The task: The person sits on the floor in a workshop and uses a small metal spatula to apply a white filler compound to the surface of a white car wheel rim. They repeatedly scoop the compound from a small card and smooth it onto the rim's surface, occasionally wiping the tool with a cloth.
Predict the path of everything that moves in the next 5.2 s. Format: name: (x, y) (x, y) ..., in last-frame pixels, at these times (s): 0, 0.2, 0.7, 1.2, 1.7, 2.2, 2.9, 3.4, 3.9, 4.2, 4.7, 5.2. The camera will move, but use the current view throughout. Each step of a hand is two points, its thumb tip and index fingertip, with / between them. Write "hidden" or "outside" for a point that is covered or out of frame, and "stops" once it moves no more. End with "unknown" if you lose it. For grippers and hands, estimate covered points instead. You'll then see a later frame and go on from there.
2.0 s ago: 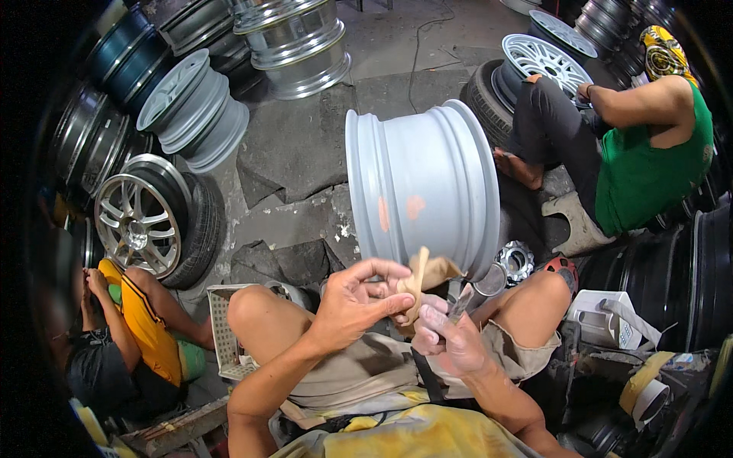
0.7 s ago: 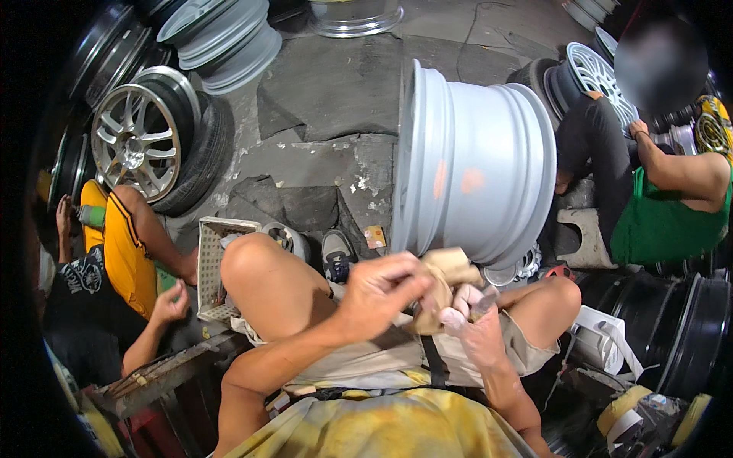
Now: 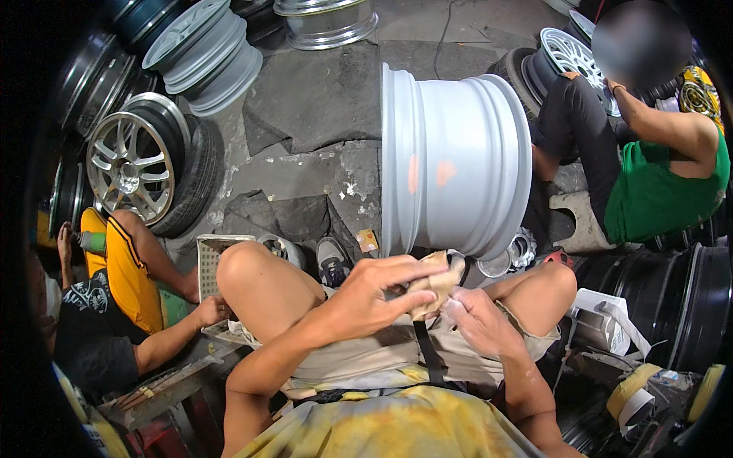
beige wiping cloth: (434, 286) (421, 333) (396, 399) (378, 302) (387, 306) stops
small metal spatula: (451, 300) (444, 326) (500, 269) (546, 211) (585, 185) (558, 188) (543, 176) (516, 170) (519, 156) (502, 143) (456, 167) (452, 166)
gold card with filler: (366, 240) (366, 240) (366, 240) (366, 240) (366, 240) (362, 237) (445, 150) (465, 178) (466, 146) (442, 120) (452, 140) (447, 140)
left hand: (425, 292)/(435, 266) (429, 329)/(422, 319) (409, 387)/(394, 376) (359, 304)/(363, 302) (362, 230)/(363, 228) (359, 228)/(355, 226) (370, 135)/(365, 137) (413, 171)/(408, 172) (412, 161)/(409, 161) (392, 138)/(392, 138) (406, 150)/(403, 151) (407, 149)/(405, 149)
right hand: (443, 305)/(435, 309) (439, 336)/(438, 326) (443, 383)/(446, 371) (549, 220)/(534, 218) (578, 192)/(564, 195) (560, 187)/(544, 193) (532, 178)/(515, 170) (480, 167)/(471, 169) (509, 151)/(492, 152) (507, 160)/(497, 140) (475, 184)/(477, 170) (472, 180)/(474, 167)

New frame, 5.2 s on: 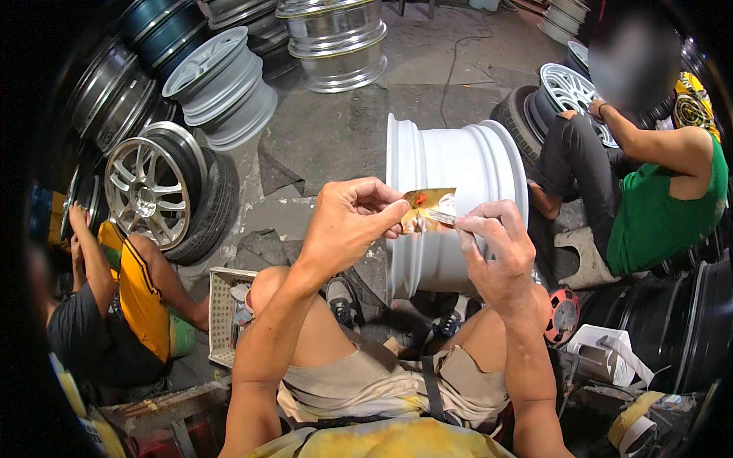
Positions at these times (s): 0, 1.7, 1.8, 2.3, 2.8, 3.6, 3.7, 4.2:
small metal spatula: (448, 219) (459, 213) (458, 211) (478, 212) (442, 219) (451, 220) stops
gold card with filler: (427, 211) (428, 178) (428, 177) (413, 195) (415, 214) (413, 211) (412, 211) (415, 216)
left hand: (406, 204)/(405, 203) (403, 183)/(398, 184) (402, 181)/(398, 185) (393, 187)/(391, 190) (403, 200)/(396, 203) stops
right hand: (467, 231)/(468, 219) (462, 224)/(463, 213) (465, 221)/(465, 212) (487, 219)/(485, 212) (460, 232)/(460, 219) (468, 230)/(464, 218) stops

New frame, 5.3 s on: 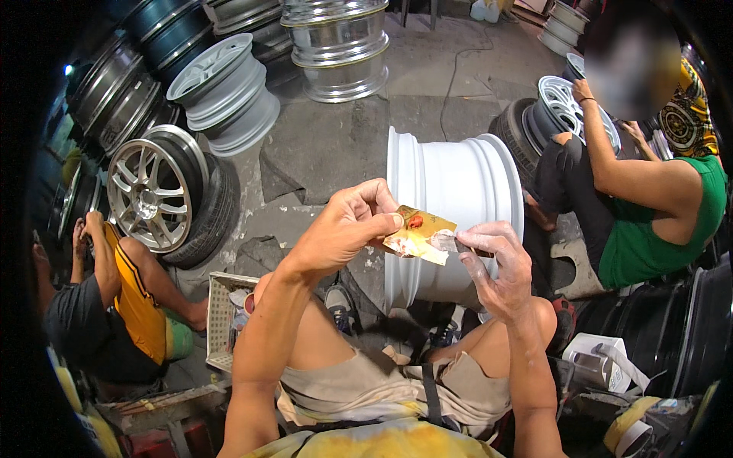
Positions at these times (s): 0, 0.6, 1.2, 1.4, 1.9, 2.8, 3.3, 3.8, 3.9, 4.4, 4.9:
small metal spatula: (455, 243) (469, 238) (438, 244) (455, 243) (446, 247) (463, 245) (456, 265) (457, 246) (455, 250) (454, 248) (456, 241)
right hand: (463, 257)/(464, 238) (480, 253)/(479, 239) (459, 258)/(452, 241) (473, 256)/(468, 240) (468, 257)/(463, 244) (472, 251)/(464, 244) (468, 264)/(458, 260) (462, 264)/(464, 245) (461, 265)/(461, 248) (469, 262)/(462, 248) (470, 257)/(461, 243)

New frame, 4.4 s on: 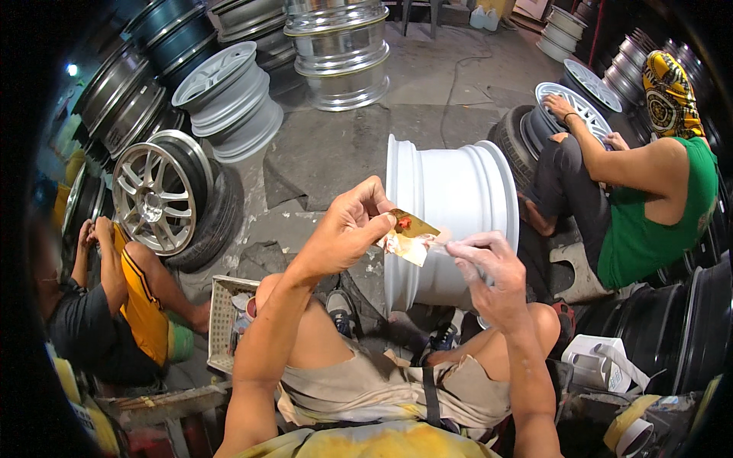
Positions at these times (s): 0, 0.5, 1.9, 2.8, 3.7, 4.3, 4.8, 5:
left hand: (393, 216)/(382, 215) (393, 216)/(387, 215) (395, 211)/(383, 208) (402, 222)/(395, 220) (402, 212)/(390, 211) (397, 216)/(394, 214) (397, 218)/(396, 216) (405, 223)/(401, 222)

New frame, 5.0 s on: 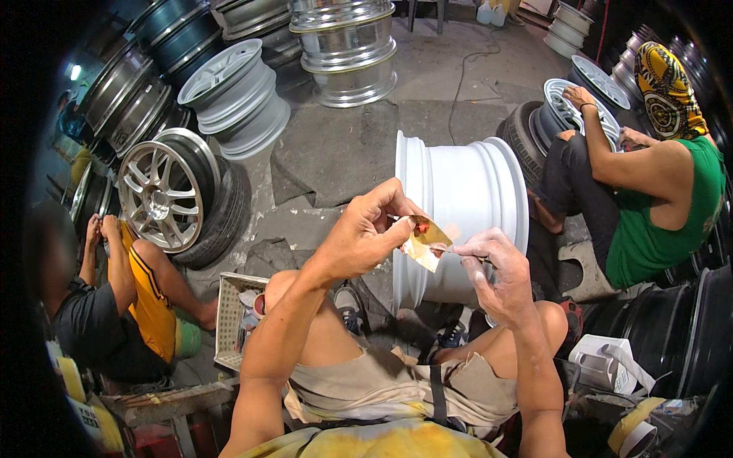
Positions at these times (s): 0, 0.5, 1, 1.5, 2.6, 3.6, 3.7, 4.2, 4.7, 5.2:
small metal spatula: (455, 251) (459, 253) (464, 248) (458, 255) (461, 252) (471, 249) (488, 256) (465, 245) (461, 260) (462, 239)
gold card with filler: (424, 242) (428, 239) (422, 237) (424, 236) (429, 234) (407, 208) (410, 180) (431, 138) stops
left hand: (413, 220)/(409, 220) (412, 215)/(401, 214) (407, 215)/(399, 212) (407, 216)/(407, 216) (414, 212)/(403, 210) (394, 189)/(386, 190) (391, 163)/(384, 167) (413, 127)/(411, 135) (415, 126)/(411, 136) (417, 122)/(413, 130)
right hand: (470, 260)/(461, 251) (471, 264)/(467, 253) (476, 263)/(470, 253) (475, 263)/(466, 251) (469, 266)/(468, 255) (481, 262)/(470, 245) (485, 261)/(475, 242) (474, 250)/(459, 229) (474, 256)/(456, 232) (472, 245)/(454, 224)

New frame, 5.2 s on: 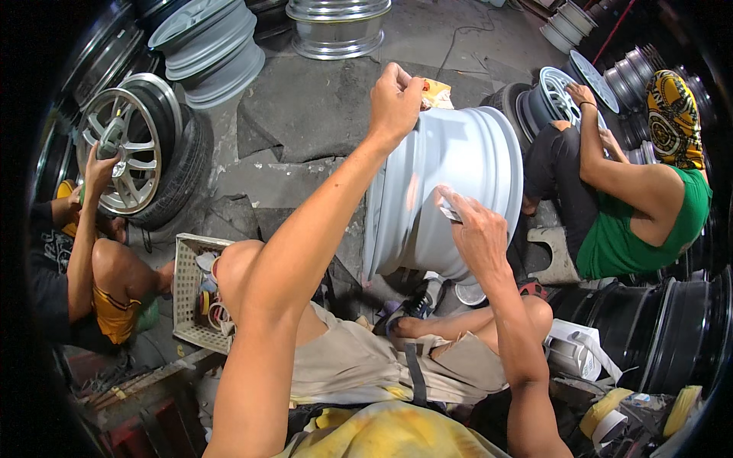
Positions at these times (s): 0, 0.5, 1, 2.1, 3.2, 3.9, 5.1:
small metal spatula: (449, 211) (445, 230) (454, 214) (444, 223) (453, 225) (444, 218) (471, 213)
gold card with filler: (434, 95) (434, 95) (436, 96) (435, 96) (434, 98) (433, 97) (375, 225)
white wheel rim with filler patches: (446, 192) (446, 192) (446, 192) (446, 192) (446, 192) (445, 189) (430, 141)
left hand: (417, 79)/(412, 88) (419, 79)/(411, 90) (419, 79)/(411, 90) (420, 79)/(410, 90) (419, 81)/(408, 92) (418, 80)/(408, 89) (378, 207)/(368, 207)
right hand: (458, 218)/(442, 194) (455, 226)/(439, 200) (464, 221)/(450, 194) (456, 223)/(440, 194) (467, 226)/(451, 194) (455, 220)/(441, 191) (476, 205)/(467, 203)

